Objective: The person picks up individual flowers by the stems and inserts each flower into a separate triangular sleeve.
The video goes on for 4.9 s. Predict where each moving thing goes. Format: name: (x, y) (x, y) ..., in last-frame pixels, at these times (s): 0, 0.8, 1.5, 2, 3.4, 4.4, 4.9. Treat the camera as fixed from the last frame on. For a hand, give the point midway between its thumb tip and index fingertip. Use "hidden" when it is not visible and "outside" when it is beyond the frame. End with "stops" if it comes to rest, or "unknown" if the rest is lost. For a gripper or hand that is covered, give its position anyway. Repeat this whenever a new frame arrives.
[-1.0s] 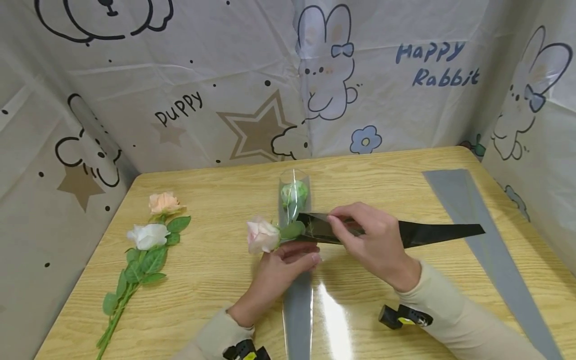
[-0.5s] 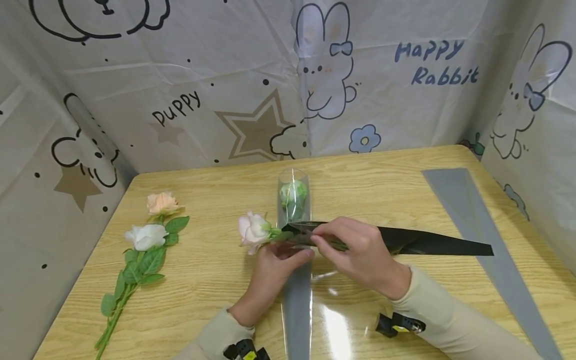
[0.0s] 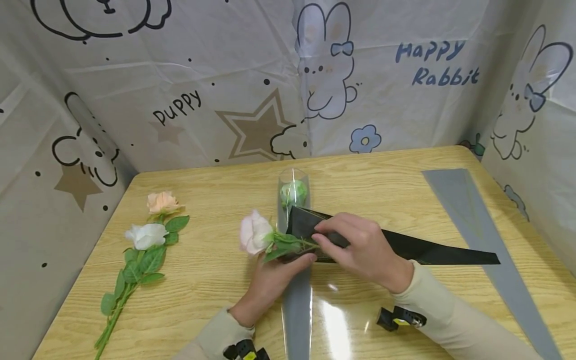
pale pink rose: (274, 239) (287, 244) (293, 222) (295, 225) (307, 229) (320, 239) (325, 248)
black triangular sleeve: (385, 246) (398, 269) (409, 256) (412, 257) (414, 252) (407, 251) (401, 253)
left hand: (304, 247) (314, 254) (280, 233) (254, 211) (276, 223) (298, 236) (305, 244)
right hand: (308, 232) (314, 223) (326, 209) (325, 211) (323, 213) (317, 221) (311, 228)

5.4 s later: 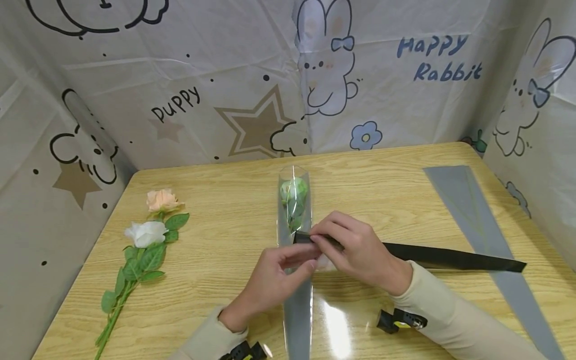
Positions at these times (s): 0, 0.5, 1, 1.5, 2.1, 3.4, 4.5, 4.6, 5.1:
pale pink rose: (326, 260) (332, 259) (330, 248) (325, 245) (324, 229) (331, 180) (321, 203) stops
black triangular sleeve: (396, 256) (394, 256) (384, 255) (379, 254) (378, 242) (326, 254) (312, 270) stops
left hand: (313, 251) (310, 247) (299, 238) (292, 234) (270, 219) (248, 208) stops
right hand: (305, 235) (310, 233) (326, 240) (330, 239) (330, 228) (335, 186) (334, 203) (341, 202) (399, 185)

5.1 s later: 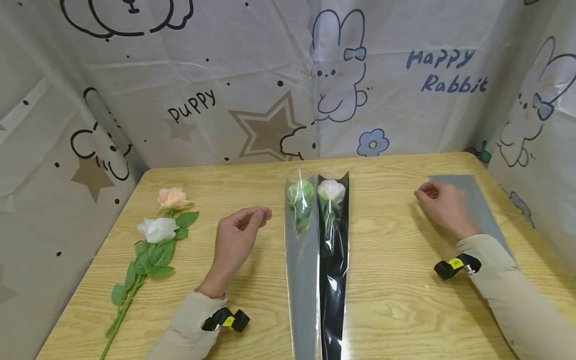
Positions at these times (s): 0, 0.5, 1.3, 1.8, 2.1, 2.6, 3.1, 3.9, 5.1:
gray triangular sleeve: (486, 222) (466, 217) (468, 217) (487, 214) (483, 209) (447, 203) (417, 231) (386, 247) (380, 238)
left hand: (261, 210) (262, 211) (264, 212) (264, 212) (265, 212) (267, 214) (288, 227) (303, 242) (290, 233)
right hand: (406, 191) (437, 189) (441, 190) (453, 173) (436, 168) (388, 184) (355, 224) (347, 226) (383, 217)

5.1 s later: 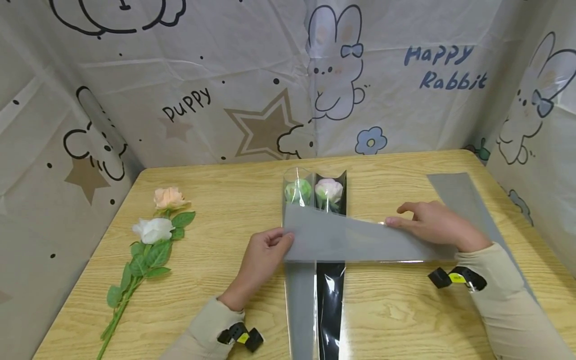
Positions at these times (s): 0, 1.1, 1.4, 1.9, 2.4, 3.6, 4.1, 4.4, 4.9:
gray triangular sleeve: (373, 243) (373, 252) (380, 255) (382, 256) (383, 258) (380, 243) (387, 250) (392, 251) (396, 249)
left hand: (287, 233) (292, 238) (296, 240) (299, 239) (302, 241) (298, 240) (297, 238) (291, 232) (244, 210)
right hand: (381, 216) (345, 230) (324, 234) (304, 243) (305, 245) (309, 241) (313, 239) (315, 236) (316, 234)

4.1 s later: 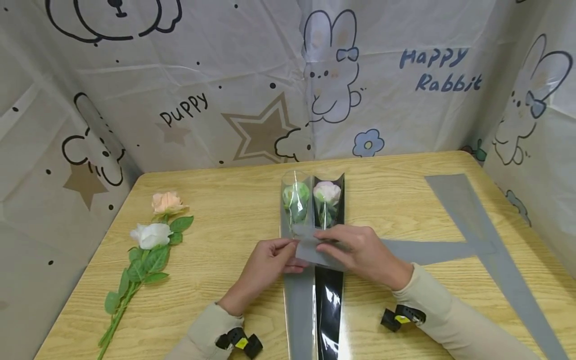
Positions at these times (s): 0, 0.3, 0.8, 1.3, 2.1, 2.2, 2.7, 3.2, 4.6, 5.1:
gray triangular sleeve: (384, 252) (390, 253) (393, 251) (395, 252) (397, 252) (396, 252) (397, 251) (399, 250) stops
white rose: (141, 265) (141, 265) (141, 265) (141, 265) (141, 265) (142, 266) (143, 267) (140, 266) (145, 226) (130, 216)
left hand: (295, 241) (289, 235) (242, 214) (192, 204) (131, 245) (134, 248) (148, 253) (146, 250) (134, 218) (116, 196)
right hand: (310, 242) (312, 239) (314, 237) (315, 235) (315, 236) (315, 236) (316, 236) (317, 234) (320, 231) (321, 230)

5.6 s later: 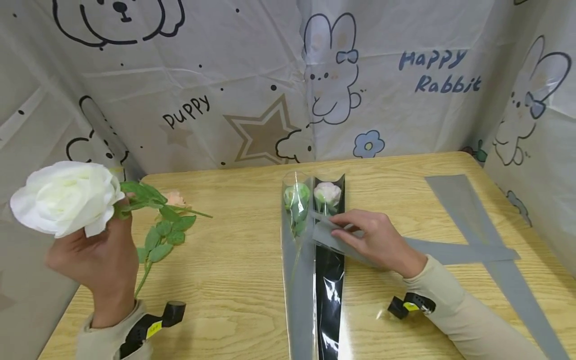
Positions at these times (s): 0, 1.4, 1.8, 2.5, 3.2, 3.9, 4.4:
white rose: (126, 201) (200, 203) (230, 208) (265, 214) (284, 222) (289, 225) (290, 227)
left hand: (117, 189) (191, 196) (214, 199) (249, 208) (274, 214) (287, 218) (280, 219)

